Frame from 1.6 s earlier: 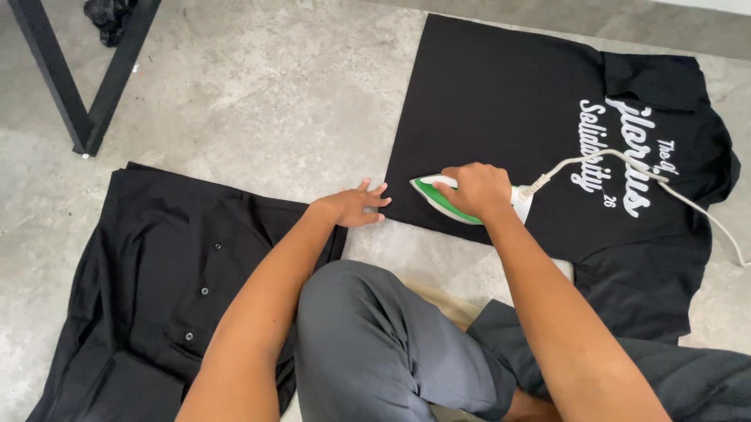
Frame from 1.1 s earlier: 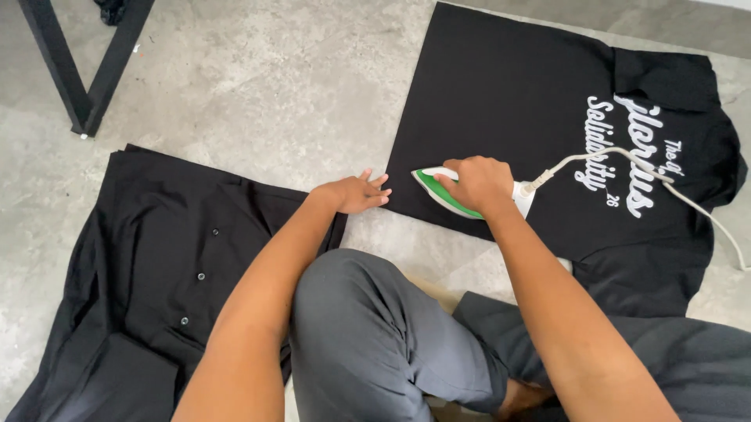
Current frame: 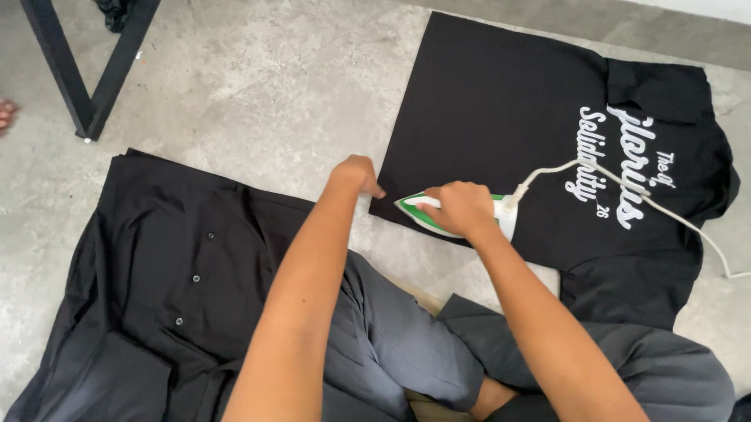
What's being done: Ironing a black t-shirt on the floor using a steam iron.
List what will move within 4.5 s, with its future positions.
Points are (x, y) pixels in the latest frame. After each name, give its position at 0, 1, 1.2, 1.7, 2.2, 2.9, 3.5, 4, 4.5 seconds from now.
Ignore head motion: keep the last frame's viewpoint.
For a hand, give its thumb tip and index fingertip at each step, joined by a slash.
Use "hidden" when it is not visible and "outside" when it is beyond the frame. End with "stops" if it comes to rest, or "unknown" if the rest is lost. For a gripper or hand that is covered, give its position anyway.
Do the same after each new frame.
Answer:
green and white steam iron: (460, 215) (454, 218) (461, 218) (470, 216) (544, 224) (546, 222) (668, 227) (674, 223) (622, 217)
left hand: (383, 198)/(365, 178) (383, 212)/(373, 209) (378, 215)/(368, 214) (371, 214)/(362, 215) (365, 212)/(361, 207) (365, 213)/(363, 209) (366, 213)/(364, 209) (369, 212)/(366, 210) (374, 211)/(370, 211)
right hand: (425, 206)/(428, 196) (421, 211)/(423, 200) (427, 217)/(430, 206) (436, 212)/(440, 204) (507, 223)/(512, 215) (507, 225)/(510, 211) (625, 231)/(626, 218) (625, 225)/(632, 211) (594, 207)/(600, 202)

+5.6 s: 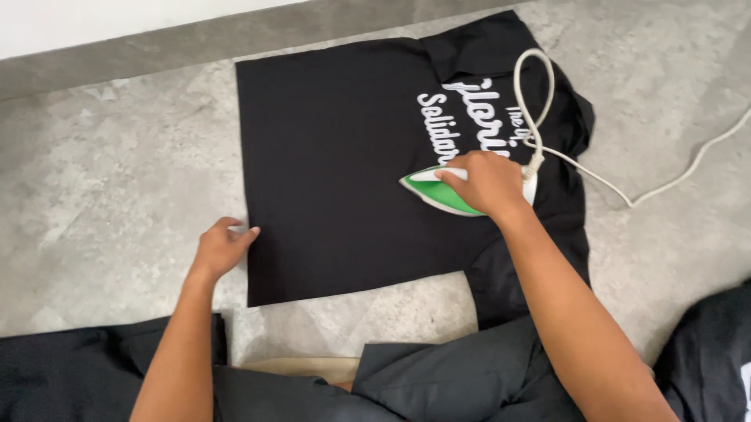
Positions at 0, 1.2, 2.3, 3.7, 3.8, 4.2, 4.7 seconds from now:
green and white steam iron: (472, 188) (454, 192) (402, 223) (329, 220) (331, 214) (308, 204) (296, 180)
left hand: (257, 230)/(241, 227) (266, 229)/(255, 197) (268, 253)/(251, 200) (263, 270)/(236, 206) (262, 272)/(236, 206) (257, 274)/(234, 208) (254, 275)/(232, 205)
right hand: (444, 175)/(449, 171) (428, 178)/(437, 173) (375, 218)/(383, 208) (296, 207)/(314, 201) (302, 196)/(320, 191) (277, 188)/(296, 184) (261, 161)/(282, 159)

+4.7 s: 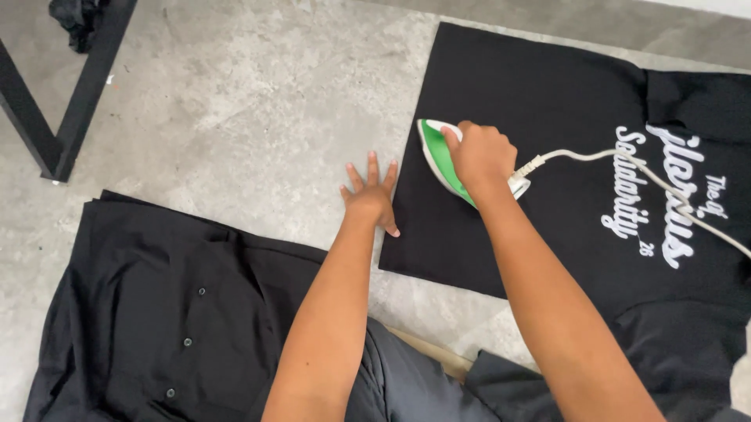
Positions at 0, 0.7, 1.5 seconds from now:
green and white steam iron: (469, 164) (466, 194) (455, 266)
left hand: (392, 237)/(391, 163) (379, 232)/(376, 165) (392, 217)/(373, 174)
right hand: (448, 133)/(461, 138) (442, 179)/(447, 173) (430, 260)/(435, 251)

